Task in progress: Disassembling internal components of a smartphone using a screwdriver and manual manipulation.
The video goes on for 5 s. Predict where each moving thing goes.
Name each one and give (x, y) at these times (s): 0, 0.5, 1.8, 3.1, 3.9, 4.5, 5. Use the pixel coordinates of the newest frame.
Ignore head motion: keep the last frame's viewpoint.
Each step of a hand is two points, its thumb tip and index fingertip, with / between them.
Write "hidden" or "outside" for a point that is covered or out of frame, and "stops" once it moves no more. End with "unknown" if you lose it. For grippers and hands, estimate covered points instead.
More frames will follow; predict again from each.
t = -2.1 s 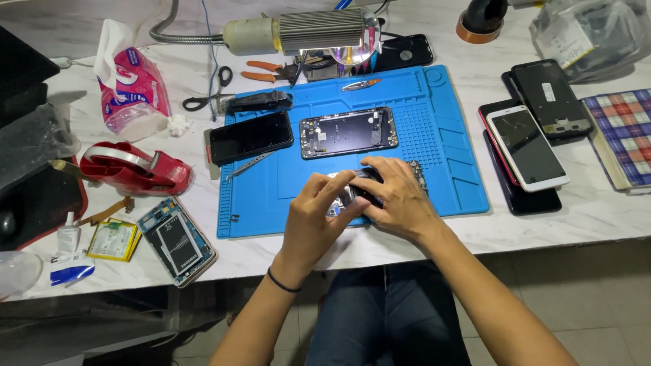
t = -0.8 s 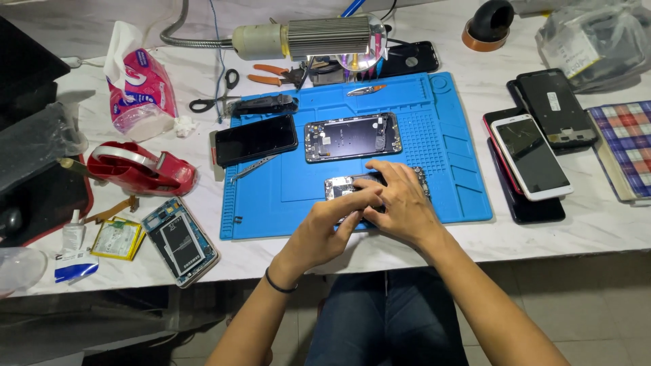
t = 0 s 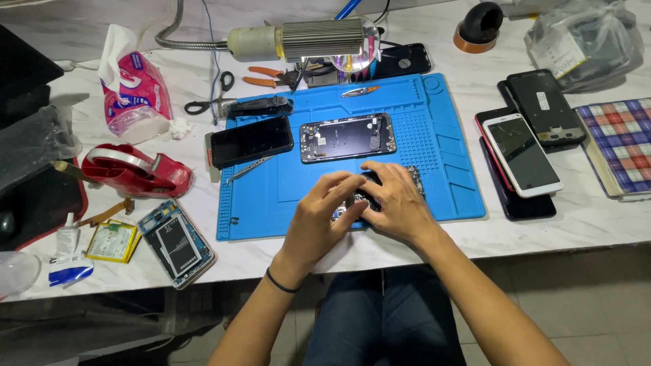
small precision screwdriver: hidden hidden (310, 144) (306, 142) (325, 155) (316, 154) (316, 153)
left hand: (364, 204)/(365, 179) (358, 207)/(368, 180) (313, 146)/(310, 132) (303, 142)/(295, 138) (318, 158)/(309, 151) (307, 154)/(295, 146) (309, 153)/(295, 144)
right hand: (356, 205)/(355, 189) (354, 205)/(356, 187) (355, 202)/(350, 184) (362, 154)/(354, 146) (360, 154)/(356, 148) (358, 149)/(352, 153) (361, 148)/(354, 160)

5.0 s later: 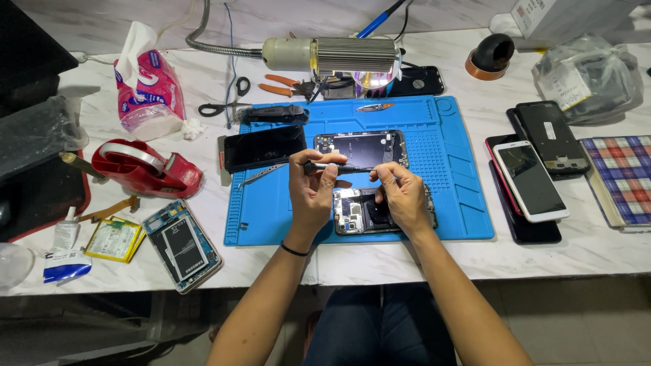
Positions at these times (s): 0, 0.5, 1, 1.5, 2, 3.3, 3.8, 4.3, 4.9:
small precision screwdriver: (336, 167) (336, 167) (338, 166) (339, 167) (341, 170) (329, 196) (344, 198) (346, 197) (350, 196)
left hand: (331, 165)/(318, 156) (331, 166)/(319, 156) (339, 168)/(324, 151) (339, 169)/(321, 149) (347, 173)/(327, 150) (333, 193)/(316, 178) (350, 205)/(344, 185) (354, 204)/(350, 185) (353, 205)/(352, 184)
right hand: (380, 165)/(371, 176) (379, 166)/(371, 178) (378, 166)/(371, 178) (378, 168)/(372, 184) (376, 169)/(366, 185) (370, 205)/(370, 212) stops

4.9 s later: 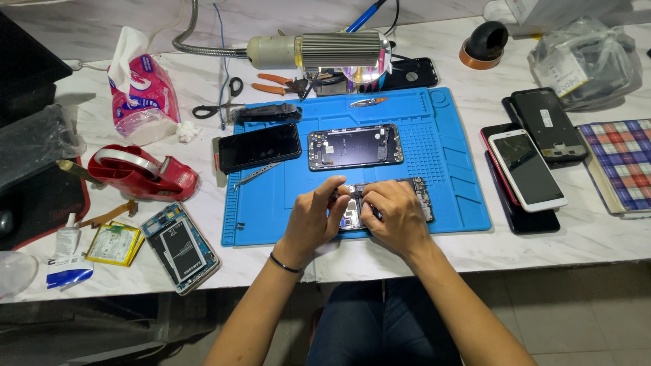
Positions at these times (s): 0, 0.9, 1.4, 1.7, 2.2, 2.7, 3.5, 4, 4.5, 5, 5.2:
left hand: (347, 200)/(344, 180) (344, 195)/(348, 171) (343, 195)/(352, 177) (342, 195)/(345, 173) (347, 197)/(358, 179) (358, 208)/(355, 182) (349, 213)/(346, 188) (357, 214)/(350, 182) (349, 214)/(351, 188) (348, 208)/(355, 184) (351, 206)/(353, 180)
right hand: (363, 201)/(368, 209) (363, 201)/(368, 209) (359, 202)/(360, 200) stops

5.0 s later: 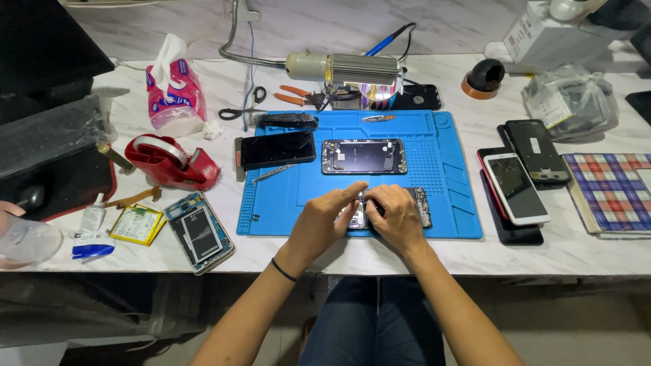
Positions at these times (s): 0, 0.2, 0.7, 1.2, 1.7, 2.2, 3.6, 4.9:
small precision screwdriver: hidden hidden hidden hidden hidden hidden (345, 148) (347, 182)
left hand: (357, 207)/(366, 185) (361, 205)/(364, 181) (358, 205)/(361, 185) (358, 205)/(363, 186) (360, 200)/(363, 180) (359, 205)/(361, 185) (350, 152)/(347, 141) (350, 186)/(337, 162)

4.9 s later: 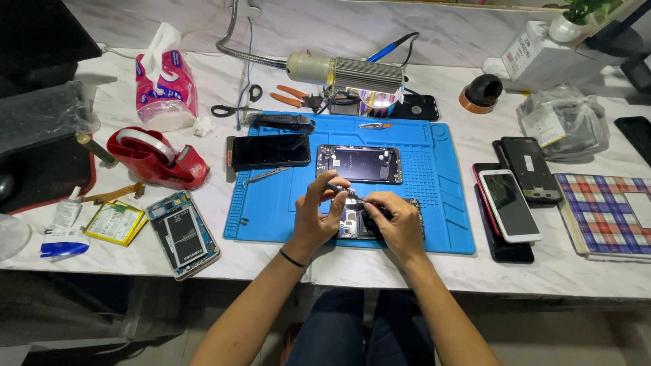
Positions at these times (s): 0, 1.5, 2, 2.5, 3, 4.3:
small precision screwdriver: (344, 191) (342, 191) (338, 185) (345, 188) (344, 188) (360, 204)
left hand: (347, 196)/(335, 170) (345, 193)/(333, 175) (337, 186)/(325, 162) (345, 189)/(333, 167) (346, 190)/(335, 167) (362, 217)/(364, 198)
right hand: (365, 202)/(362, 201) (372, 199)/(365, 205) (369, 204)/(363, 213) (372, 200)/(367, 211) (370, 201)/(368, 214) (373, 209)/(361, 218)

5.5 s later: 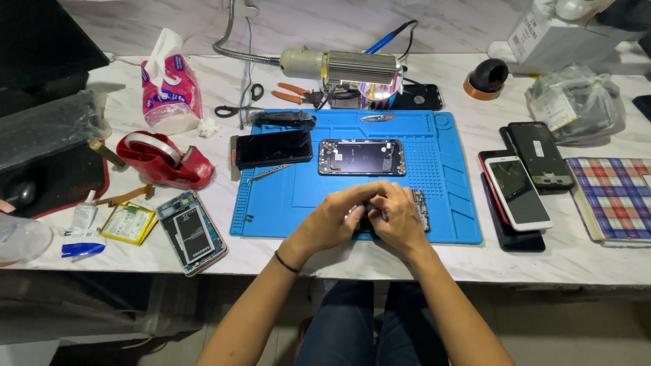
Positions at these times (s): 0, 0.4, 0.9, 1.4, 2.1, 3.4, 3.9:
left hand: (368, 209)/(388, 184) (367, 208)/(383, 187) (389, 206)/(392, 185) (385, 202)/(390, 182) (377, 199)/(381, 180) (362, 199)/(360, 176) (370, 205)/(370, 179)
right hand: (373, 210)/(373, 213) (366, 207)/(365, 206) (365, 206)/(366, 208) (359, 209)/(366, 206) (359, 209)/(366, 208) (365, 212)/(361, 209) (369, 210)/(366, 209)

